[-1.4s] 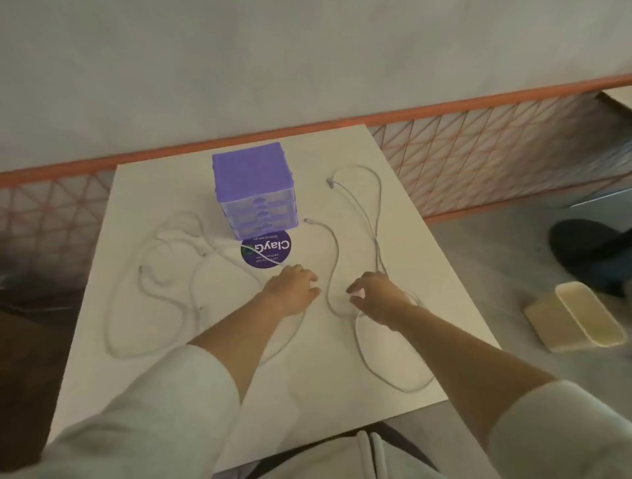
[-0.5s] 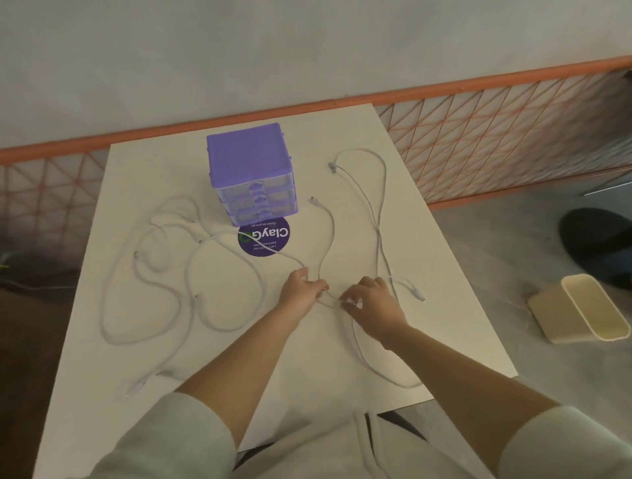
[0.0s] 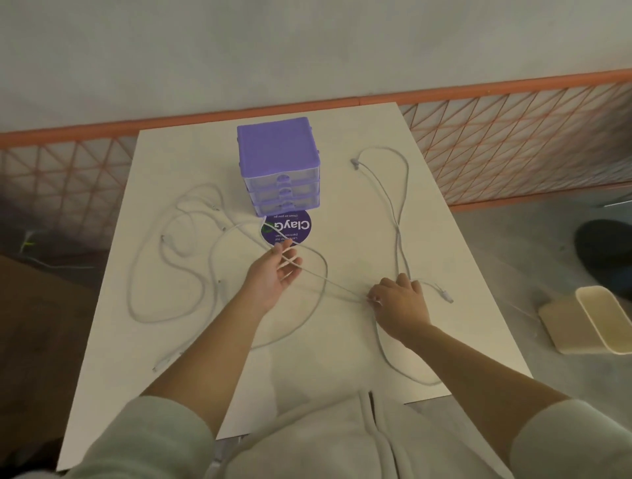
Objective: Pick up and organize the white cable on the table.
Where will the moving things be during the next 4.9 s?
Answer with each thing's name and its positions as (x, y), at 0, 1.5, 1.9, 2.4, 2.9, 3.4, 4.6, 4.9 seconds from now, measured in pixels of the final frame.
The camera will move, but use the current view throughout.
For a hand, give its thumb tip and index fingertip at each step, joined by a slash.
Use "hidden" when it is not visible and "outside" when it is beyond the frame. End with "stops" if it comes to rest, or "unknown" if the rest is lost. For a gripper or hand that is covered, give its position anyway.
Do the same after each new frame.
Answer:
white cable: (365, 298) (311, 267) (281, 240) (323, 245) (306, 182) (306, 149) (387, 234) (380, 259)
left hand: (282, 245)/(293, 244) (130, 248)/(145, 252) (256, 239)/(265, 234) (200, 225)/(211, 233) (181, 236)/(196, 242) (179, 239)/(194, 245) (211, 232)/(213, 242) (229, 225)/(228, 233)
right hand: (372, 296)/(367, 292) (323, 262)/(329, 275) (276, 236)/(278, 246) (330, 243)/(327, 244) (337, 207)/(331, 206) (342, 172)/(328, 165) (426, 218)/(427, 229) (408, 235)/(407, 242)

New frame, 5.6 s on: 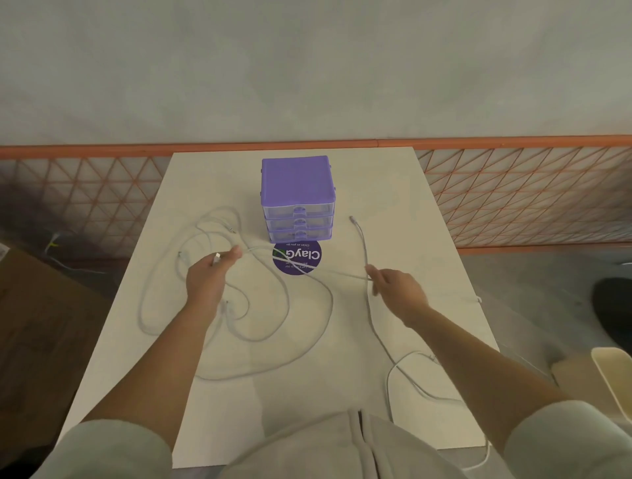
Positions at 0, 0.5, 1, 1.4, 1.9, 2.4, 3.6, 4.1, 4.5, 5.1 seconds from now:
white cable: (367, 278) (319, 273) (330, 274) (334, 298) (336, 302) (344, 316) (330, 299) (309, 316) (268, 302) (265, 300)
white cable: (434, 398) (434, 398) (434, 398) (434, 398) (434, 398) (434, 398) (375, 380) (319, 344) (329, 397) (323, 398)
left hand: (239, 245)/(239, 254) (281, 253)/(279, 262) (183, 243)/(197, 266) (185, 257)/(184, 255) (166, 268)/(178, 267) (163, 270)/(175, 264) (188, 252)/(197, 249) (194, 246)/(210, 244) (186, 235)/(206, 224) (176, 231)/(184, 227)
right hand: (370, 264)/(375, 294) (302, 268)/(303, 276) (341, 274)/(331, 269) (258, 291)/(263, 299) (350, 286)/(369, 313) (367, 308)/(381, 316) (342, 267)/(338, 281) (278, 266)/(269, 272) (267, 281)/(263, 287) (256, 275)/(274, 291)

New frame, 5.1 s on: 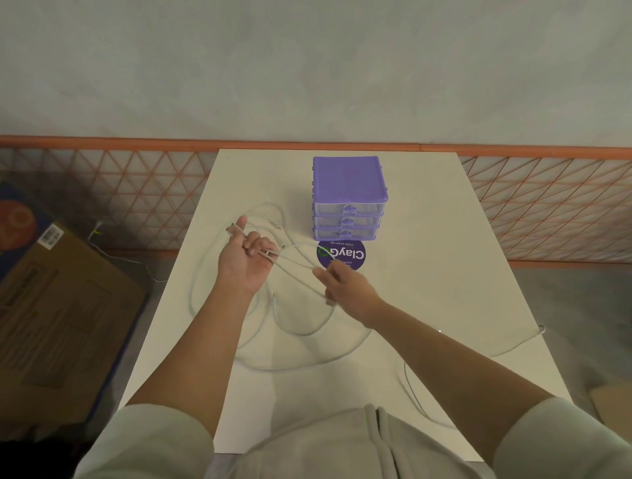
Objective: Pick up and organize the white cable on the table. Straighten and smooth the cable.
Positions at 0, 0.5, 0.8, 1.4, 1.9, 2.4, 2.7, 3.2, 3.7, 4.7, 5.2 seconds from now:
white cable: (321, 294) (338, 271) (348, 273) (369, 277) (363, 267) (378, 268) (384, 265) (397, 273) (408, 272) (409, 274) (402, 264)
white cable: (411, 391) (402, 379) (397, 357) (399, 343) (385, 334) (389, 267) (404, 267) (424, 275) (443, 278) (455, 272) (435, 267)
left hand: (239, 221)/(247, 218) (228, 242)/(219, 240) (225, 250)/(219, 246) (209, 244)/(220, 245) (335, 242)/(330, 252) (369, 262)/(370, 276) (365, 252)/(363, 266) (371, 251)/(369, 266) (375, 251)/(376, 268) (372, 254)/(376, 270) (380, 249)/(383, 266)
right hand: (314, 268)/(330, 285) (345, 261)/(372, 280) (357, 269)/(392, 282) (394, 263)/(398, 288) (375, 257)/(375, 270) (385, 272)/(388, 260) (410, 283)/(411, 267) (420, 282)/(429, 294) (433, 288)/(421, 289) (437, 277)/(435, 263) (414, 268)/(421, 277)

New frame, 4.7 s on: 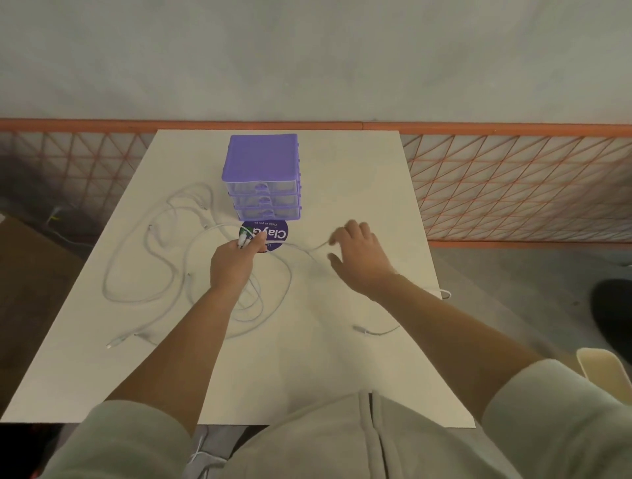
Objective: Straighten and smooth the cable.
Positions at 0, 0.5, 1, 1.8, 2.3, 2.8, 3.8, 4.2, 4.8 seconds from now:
white cable: (301, 250) (294, 240) (308, 240) (309, 243) (302, 240) (298, 258) (269, 236) (286, 246) (258, 235)
white cable: (321, 246) (301, 241) (323, 241) (323, 242) (321, 241) (317, 260) (275, 238) (300, 249) (261, 235)
left hand: (263, 230)/(266, 247) (270, 225)/(273, 242) (264, 225)/(266, 242) (251, 230)/(253, 247) (220, 224)/(223, 237) (221, 230)/(225, 242) (233, 217)/(234, 234) (241, 227)/(240, 242) (239, 216)/(248, 237)
right hand: (330, 253)/(332, 239) (306, 244)/(316, 253) (350, 230)/(374, 255) (384, 239)/(399, 251) (427, 227)/(443, 259) (415, 252)/(428, 276) (284, 235)/(307, 259) (366, 243)/(373, 271) (268, 229)/(272, 244)

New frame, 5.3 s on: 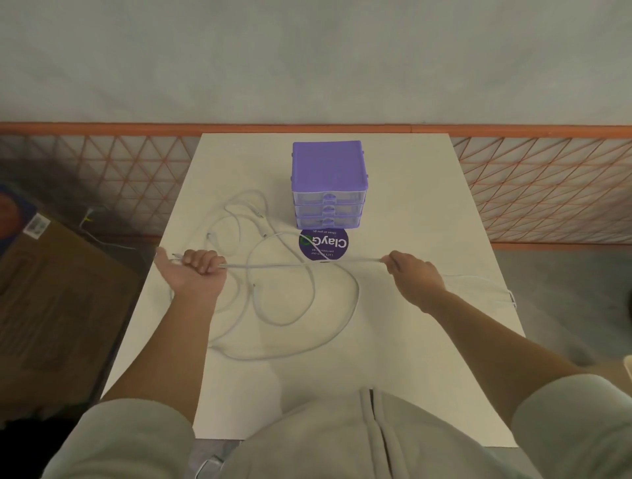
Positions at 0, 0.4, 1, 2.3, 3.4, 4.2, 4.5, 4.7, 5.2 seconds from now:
white cable: (346, 261) (326, 288) (319, 289) (275, 322) (270, 337) (338, 330) (336, 330) (331, 332) (240, 276)
white cable: (355, 261) (331, 289) (323, 289) (280, 323) (276, 336) (347, 333) (345, 333) (340, 335) (245, 276)
white cable: (331, 261) (331, 261) (331, 261) (331, 261) (320, 257) (322, 265) (323, 265) (322, 266) (336, 289)
left hand: (164, 246)/(188, 261) (171, 240)/(184, 254) (159, 254)/(163, 265) (121, 294)/(148, 303) (134, 301)/(158, 300) (166, 259)/(183, 244) (170, 258)/(190, 247) (144, 249)/(166, 265) (152, 252)/(157, 263)
right hand: (393, 258)/(392, 271) (338, 284)/(342, 294) (334, 272)/(347, 302) (261, 305)/(261, 303) (226, 275)/(227, 280) (210, 293)/(204, 292) (205, 286)/(226, 296) (204, 288)/(230, 303) (218, 265)/(260, 274)

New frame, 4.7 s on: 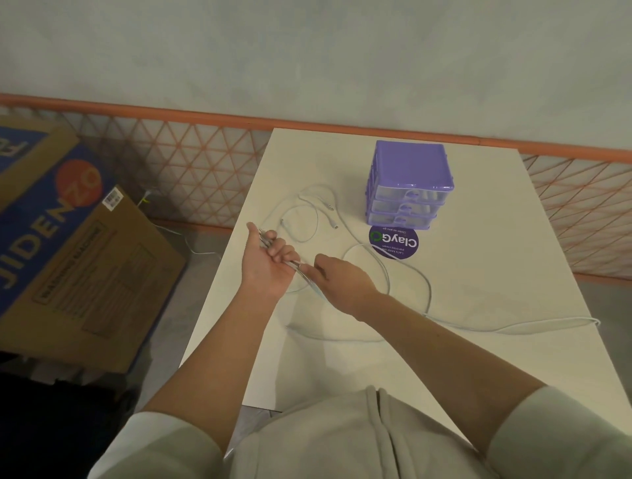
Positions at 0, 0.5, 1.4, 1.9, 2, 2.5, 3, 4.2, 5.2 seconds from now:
white cable: (430, 319) (339, 255) (411, 256) (410, 256) (414, 255) (430, 255) (440, 269) (453, 280) (450, 251)
white cable: (439, 323) (343, 256) (418, 256) (413, 256) (417, 256) (433, 257) (450, 277) (465, 286) (455, 254)
white cable: (400, 261) (412, 284) (428, 282) (433, 282) (435, 281) (442, 282) (460, 249) (477, 226) (454, 255)
left hand: (251, 220)/(272, 237) (252, 225)/(263, 234) (256, 204)/(267, 225) (411, 261)/(404, 271) (416, 259)/(415, 266) (420, 244)/(419, 265) (400, 239)/(397, 262) (394, 249)/(400, 270) (409, 229)/(408, 249)
right hand: (303, 263)/(324, 281) (324, 241)/(362, 255) (427, 230)/(427, 254) (417, 239)/(430, 254) (419, 237)/(428, 252) (435, 245)/(457, 265) (483, 252)/(518, 273) (572, 193)/(552, 192) (465, 254)/(478, 275)

